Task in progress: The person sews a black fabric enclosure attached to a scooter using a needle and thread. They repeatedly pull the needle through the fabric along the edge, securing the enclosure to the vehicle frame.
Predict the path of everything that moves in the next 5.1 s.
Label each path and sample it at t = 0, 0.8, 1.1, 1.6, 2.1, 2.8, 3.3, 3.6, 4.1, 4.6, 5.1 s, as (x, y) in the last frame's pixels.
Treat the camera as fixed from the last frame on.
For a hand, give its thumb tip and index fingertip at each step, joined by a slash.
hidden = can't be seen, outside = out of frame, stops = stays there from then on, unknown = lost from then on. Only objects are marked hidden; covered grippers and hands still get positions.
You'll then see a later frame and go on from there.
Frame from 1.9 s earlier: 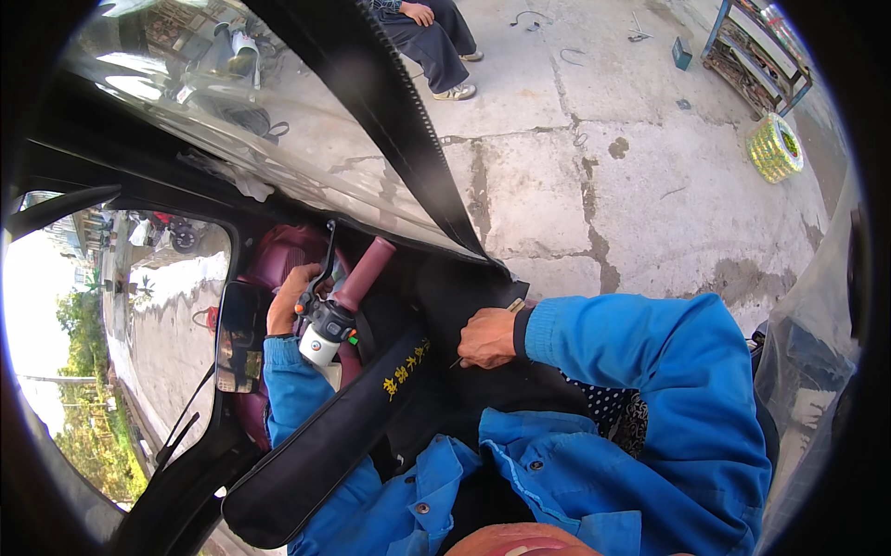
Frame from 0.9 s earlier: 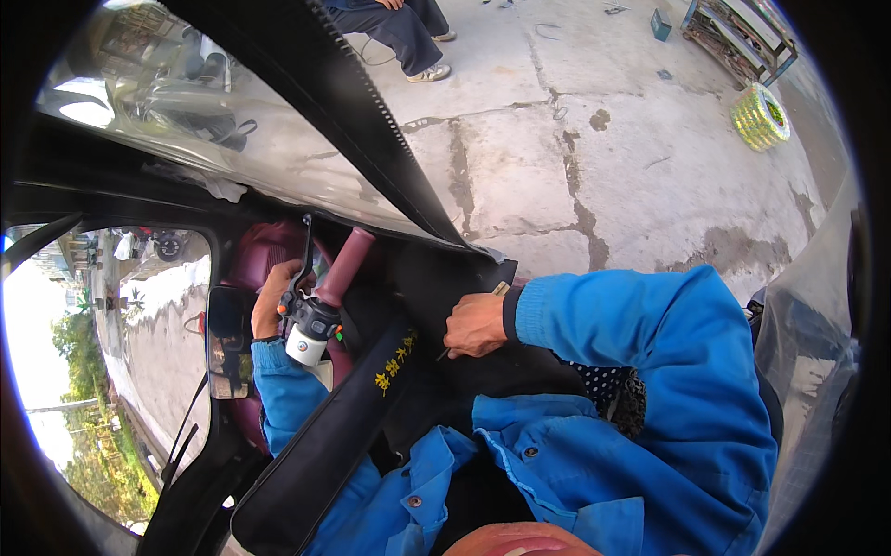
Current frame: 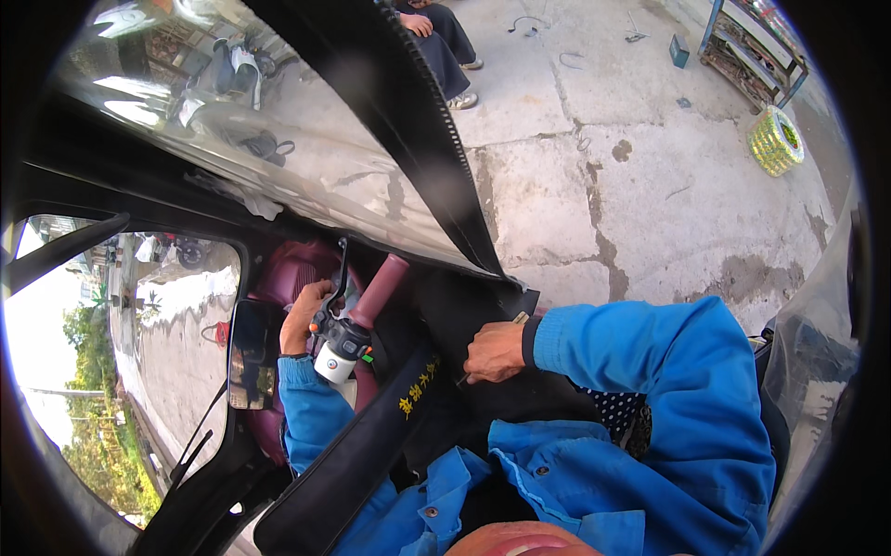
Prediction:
screwdriver with amber handle: (494, 347) (499, 277) (547, 214) (523, 210) (498, 205) (492, 217) hidden hidden hidden hidden hidden
clear plastic curtain with black zippered edge: (320, 139) (320, 139) (398, 199) (396, 221) (423, 232) (367, 131) (350, 133) (349, 124) (346, 139) (348, 156) (319, 190)
left hand: (338, 300)/(336, 304) (339, 299)/(339, 298) (339, 306)/(337, 284) (340, 314)/(338, 286) (340, 298)/(343, 300) (340, 297)/(341, 299) (340, 296)/(340, 298) (336, 294)/(338, 295) (334, 294)/(332, 287) (331, 298)/(328, 279) (341, 302)/(335, 277)
right hand: (475, 381)/(488, 366) (480, 286)/(501, 281) (508, 225)/(543, 206) (474, 219)/(483, 222) (472, 210)/(480, 215) (468, 219)/(481, 222) (465, 222)/(478, 228) (465, 223)/(478, 228) (459, 239)/(469, 237) (460, 243)/(470, 246) (435, 310)/(449, 296)

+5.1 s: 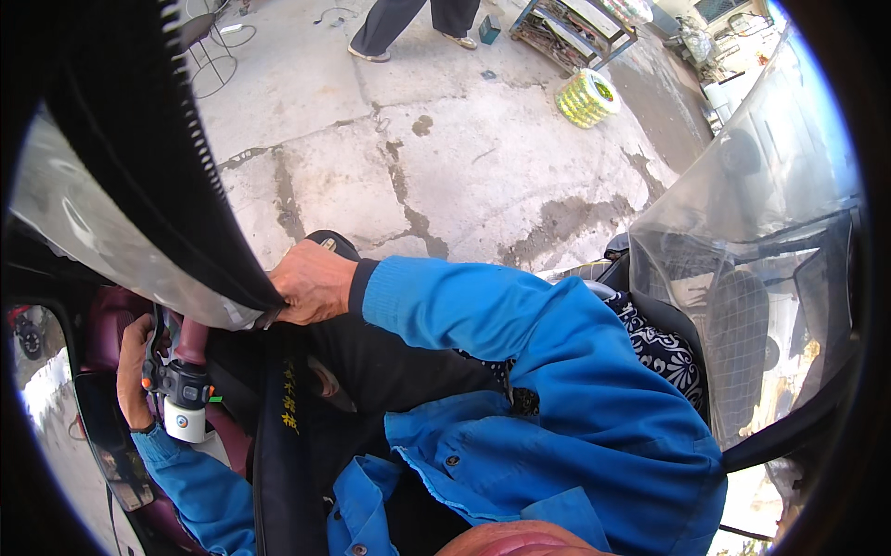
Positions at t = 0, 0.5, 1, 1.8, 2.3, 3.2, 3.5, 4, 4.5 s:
screwdriver with amber handle: hidden (329, 352) (335, 363) (331, 362) (331, 366) (325, 376) (327, 379) (318, 404) (318, 405)
clear plastic curtain with black zippered edge: (118, 208) (135, 280) (155, 357) (147, 363) (146, 362) (134, 350) stops
left hand: (168, 345)/(155, 317) (161, 352)/(154, 333) (157, 346)/(155, 331) (155, 340)/(157, 328) (151, 340)/(155, 330) (146, 337)/(152, 328) (142, 339)/(150, 328) (146, 339)/(151, 331) (151, 336)/(155, 331)
right hand: (265, 321)/(275, 302) (299, 404)/(282, 373) (315, 402)/(264, 376) (328, 389)/(264, 382) (322, 386)/(266, 383) (322, 389)/(267, 383) (323, 392)/(267, 384) (329, 396)/(266, 387) (325, 395)/(264, 394)

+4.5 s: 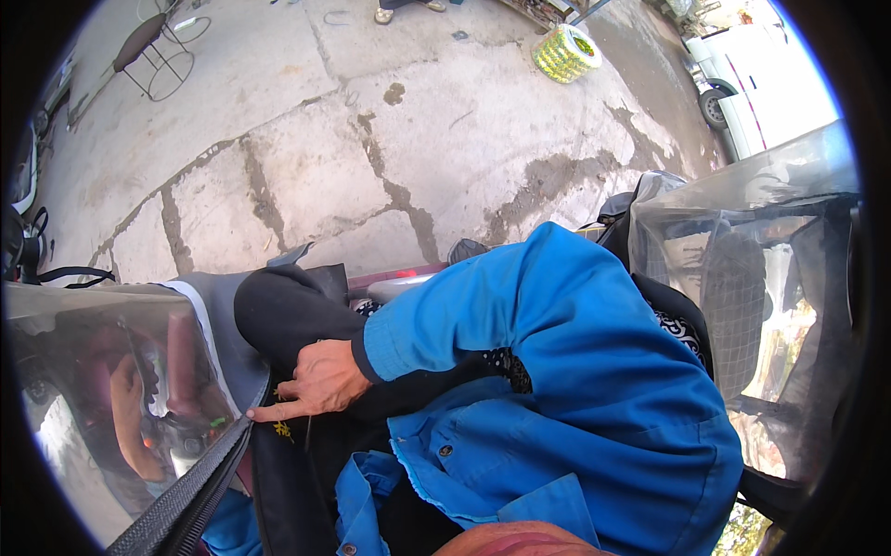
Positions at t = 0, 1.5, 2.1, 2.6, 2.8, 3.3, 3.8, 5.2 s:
screwdriver with amber handle: (310, 417) (315, 395) (314, 392) (313, 389) (314, 390) (314, 389) (313, 388) (309, 400)
clear plastic curtain with black zippered edge: (128, 396) (104, 412) (103, 412) (99, 403) (100, 404) (99, 403) (97, 401) (87, 379)
left hand: (140, 369)/(143, 361) (137, 373)/(141, 370) (136, 372)/(141, 369) (135, 371)/(139, 370) (135, 375)/(141, 373) (136, 371)/(141, 370) (139, 368)/(143, 369) (267, 491)/(266, 463)

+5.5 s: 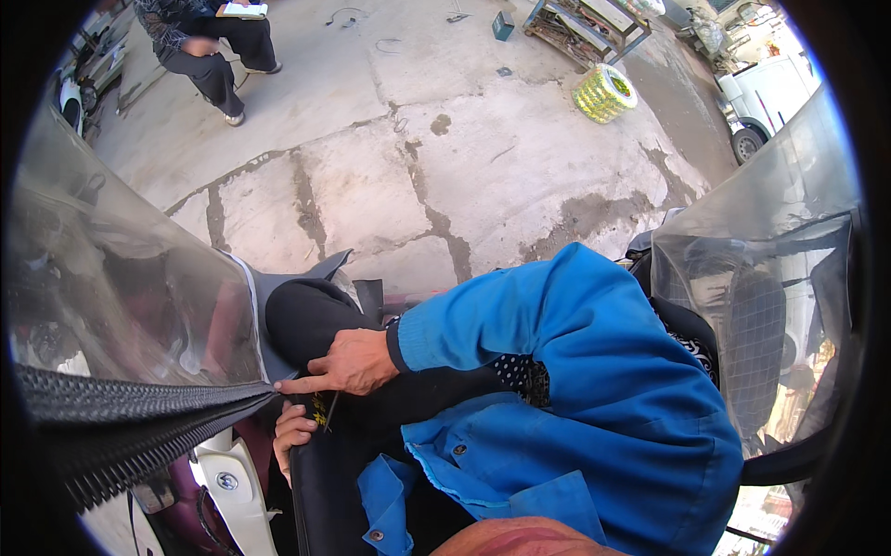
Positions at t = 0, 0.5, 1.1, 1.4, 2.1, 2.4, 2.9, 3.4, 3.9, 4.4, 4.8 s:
screwdriver with amber handle: (338, 391) (331, 356) (323, 313) (321, 317) (319, 296) (328, 319) (348, 361) (230, 417) (80, 358) (63, 356) (74, 368)
clear plastic curtain with black zippered edge: (139, 285) (211, 319) (279, 254) (263, 250) (248, 211) (216, 203) (194, 133) stops
long black case with yellow lettering: (329, 475) (317, 506) (281, 543) (299, 554) outside stops
black rubber seal strip: hidden hidden hidden hidden hidden hidden outside (166, 39) (166, 54) (146, 77) (146, 94)
left hand: (286, 459)/(307, 440) (261, 461)/(305, 468) (220, 484)/(276, 504) (234, 474)/(300, 499) (236, 464)/(258, 451) (134, 411)/(140, 398) (73, 300)/(65, 295) (42, 311)/(26, 306) (48, 314)/(26, 306) unknown
right hand: (340, 385)/(280, 386) (317, 347)/(271, 307) (314, 320)/(282, 281) (310, 325)/(277, 286) (307, 309)/(294, 287) (324, 303)/(320, 304) (346, 368)/(348, 370) (221, 423)/(211, 417) (51, 341)/(56, 355) (26, 330)/(32, 350) (29, 322)/(30, 339)

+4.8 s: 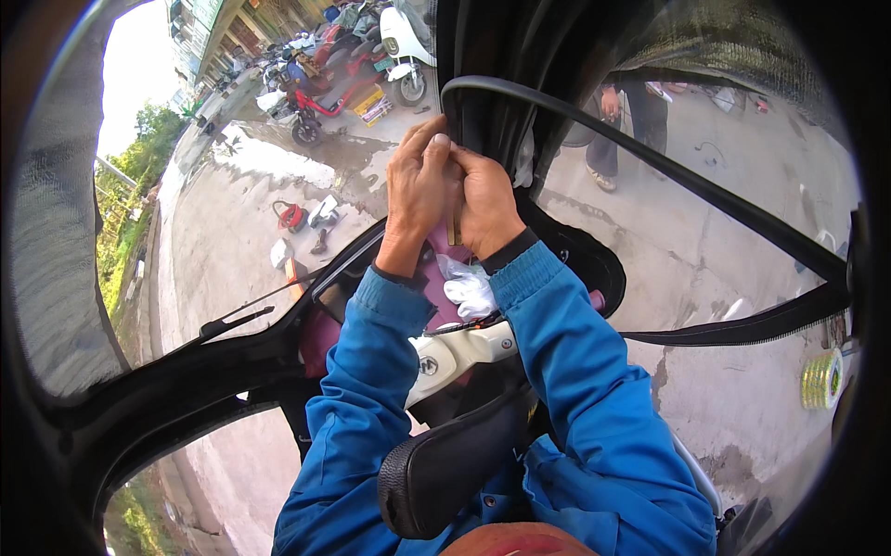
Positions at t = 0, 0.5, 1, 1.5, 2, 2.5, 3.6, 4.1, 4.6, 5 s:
screwdriver with amber handle: (457, 208) (453, 211) (491, 208) (479, 195) (519, 118) hidden (568, 202) (539, 193) (505, 202) (486, 189)
black rubber seal strip: (647, 154) (654, 158) (659, 156) (657, 159) (661, 142) (683, 44) (713, 117) (712, 115) (682, 111) (670, 132)
left hand: (437, 139)/(440, 120) (446, 141)/(441, 118) (439, 95)/(432, 100) (441, 97)/(434, 101) (446, 88)/(433, 86) (444, 75)/(427, 83) (464, 97)/(452, 78) (459, 120)/(452, 82) (447, 132)/(441, 86) (442, 135)/(440, 92)
right hand: (450, 144)/(438, 150) (451, 148)/(433, 144) (481, 140)/(463, 149) (468, 142)/(452, 151) (501, 104)/(494, 93) (479, 41)/(489, 43) (537, 139)/(534, 167) (515, 133)/(500, 150) (482, 139)/(475, 163) (461, 129)/(451, 152)

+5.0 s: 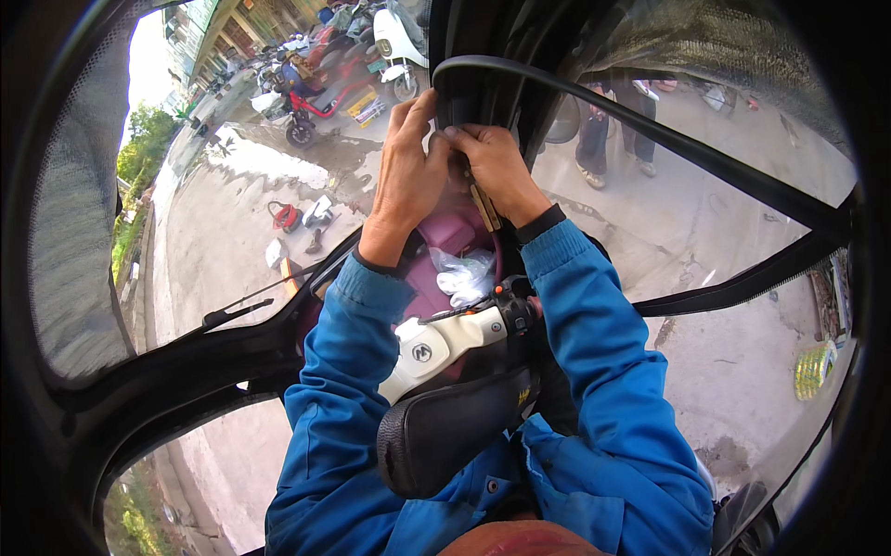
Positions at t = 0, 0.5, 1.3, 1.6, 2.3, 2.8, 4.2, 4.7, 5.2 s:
screwdriver with amber handle: (473, 183) (463, 187) (434, 213) (434, 195) (427, 221) (436, 189) (440, 214) (435, 200) (450, 200)
black rubber seal strip: (647, 128) (642, 127) (644, 146) (634, 135) (636, 140) (641, 133) (643, 142) (653, 124) (655, 123)
left hand: (432, 134)/(430, 95) (432, 134)/(425, 95) (437, 140)/(428, 98) (425, 143)/(422, 95) (438, 149)/(425, 97) (433, 148)/(427, 98) (442, 141)/(432, 119) (441, 146)/(431, 117) (446, 150)/(434, 129)
right hand: (450, 128)/(441, 150) (443, 126)/(428, 140) (439, 122)/(417, 124) (434, 127)/(417, 133) (434, 130)/(419, 132) (438, 128)/(421, 129) (440, 136)/(423, 138) (442, 135)/(425, 137) (444, 141)/(433, 152)

